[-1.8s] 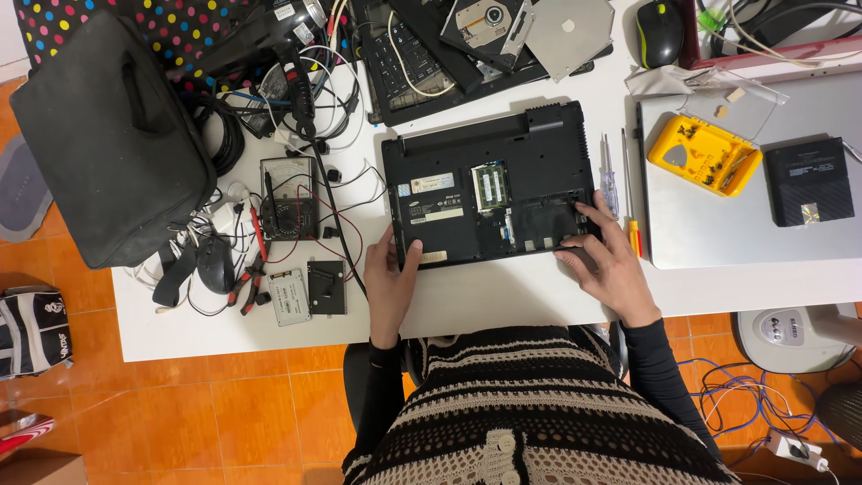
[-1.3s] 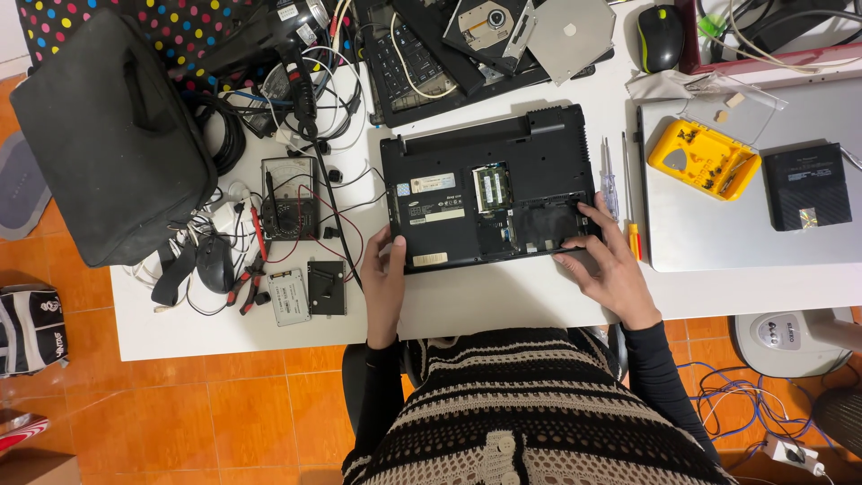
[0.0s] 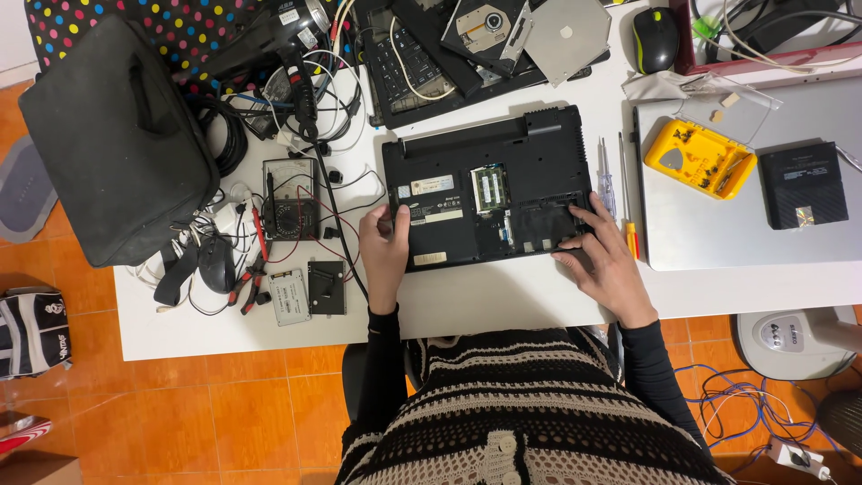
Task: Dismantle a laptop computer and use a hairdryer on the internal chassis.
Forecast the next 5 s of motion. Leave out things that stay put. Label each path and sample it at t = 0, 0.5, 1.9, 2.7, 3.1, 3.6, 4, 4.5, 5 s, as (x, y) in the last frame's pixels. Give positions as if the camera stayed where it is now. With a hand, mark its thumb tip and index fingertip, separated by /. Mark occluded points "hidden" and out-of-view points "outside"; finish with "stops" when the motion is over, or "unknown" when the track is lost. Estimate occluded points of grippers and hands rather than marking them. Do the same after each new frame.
left hand: (405, 211)/(393, 207) (391, 213)/(390, 206) (385, 217)/(386, 201) (396, 202)/(383, 183) (395, 192)/(382, 176) (399, 196)/(380, 177) stops
right hand: (555, 258)/(566, 249) (574, 219)/(579, 213) (561, 183)/(575, 141) (562, 160)/(580, 124) (555, 141)/(581, 115) (554, 138)/(578, 112) (548, 128)/(574, 108) (541, 139)/(575, 108) (528, 141)/(542, 108)

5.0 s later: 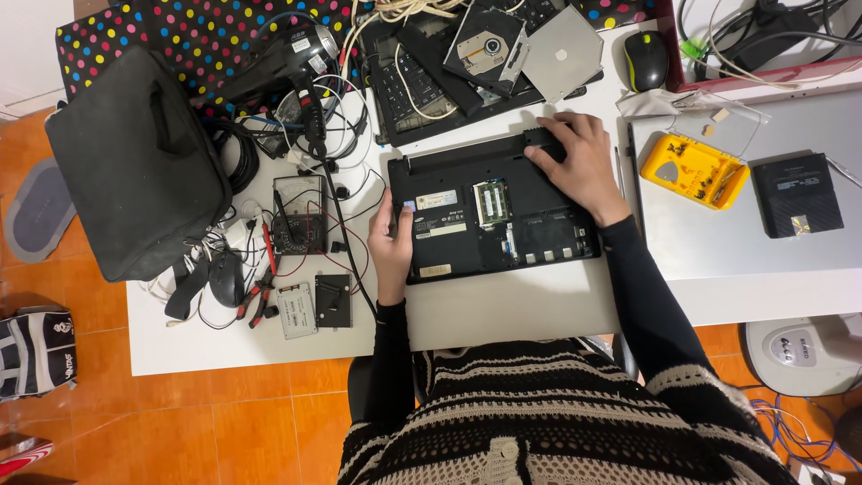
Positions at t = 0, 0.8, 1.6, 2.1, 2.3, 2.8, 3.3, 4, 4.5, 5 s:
left hand: (407, 211)/(388, 190) (409, 211)/(390, 189) (404, 214)/(394, 190) (405, 212)/(401, 190) (407, 214)/(402, 190) (409, 212)/(401, 188) (382, 216)/(401, 196) (403, 230)/(395, 202) (400, 231)/(397, 209) (407, 235)/(396, 210)
right hand: (530, 151)/(543, 119) (527, 146)/(531, 131) (503, 187)/(512, 160) (503, 186)/(496, 155) (504, 187)/(496, 156) (506, 184)/(497, 158) (507, 182)/(495, 150) (580, 231)/(591, 195) (575, 230)/(584, 200) (582, 230)/(580, 208)

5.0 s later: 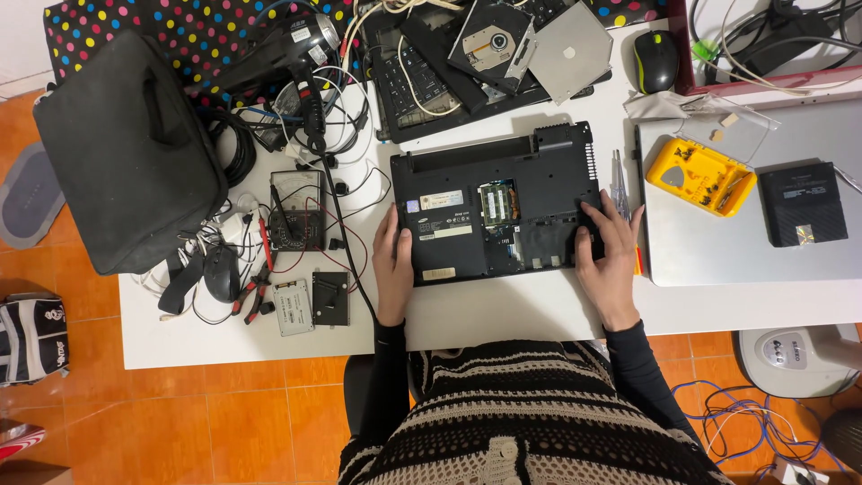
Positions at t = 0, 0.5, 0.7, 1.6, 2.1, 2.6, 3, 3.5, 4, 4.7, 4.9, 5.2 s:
left hand: (405, 231)/(394, 205) (406, 232)/(394, 206) (407, 231)/(395, 206) (405, 230)/(385, 201) (410, 235)/(386, 203) (419, 238)/(394, 204) (413, 243)/(387, 207) (414, 243)/(387, 208) (412, 245)/(384, 209) (359, 233)/(354, 194) (352, 240)/(362, 191) (354, 239)/(365, 190)
right hand: (583, 231)/(581, 208) (585, 232)/(581, 209) (585, 232)/(582, 209) (593, 235)/(588, 209) (594, 234)/(590, 209) (614, 229)/(636, 198) (613, 229)/(631, 193) (611, 230)/(628, 193) (608, 230)/(624, 194) (609, 209)/(634, 182) (632, 202)/(654, 179) (622, 190)/(676, 166)

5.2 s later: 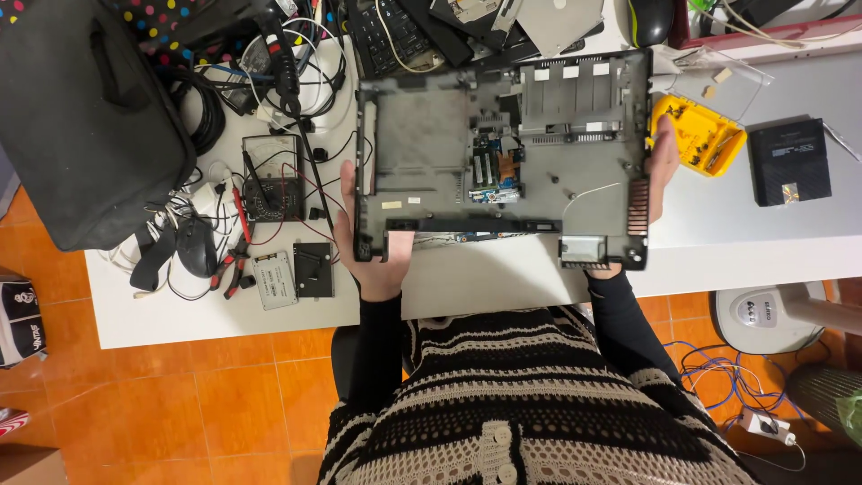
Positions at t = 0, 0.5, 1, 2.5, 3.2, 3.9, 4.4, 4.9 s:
black laptop bottom cover: (501, 159) (495, 174) (499, 160) (279, 286) (279, 285) (249, 229) (241, 169) (245, 135)
black hairdryer: (249, 12) (249, 12) (249, 12) outside outside outside (554, 134) (510, 188)
left hand: (337, 210)/(348, 158) (360, 228)/(386, 201) (339, 266)/(406, 187) (241, 354)/(254, 292) (246, 338)/(287, 271) (211, 310)/(268, 225) (239, 250)/(302, 170) (254, 227)/(306, 154)
right hand: (618, 158)/(675, 131) (642, 184)/(613, 164) (622, 199)/(612, 184) (284, 28)/(311, 15) outside (485, 38)/outside (560, 170)/(602, 135) (524, 221)/(530, 211)

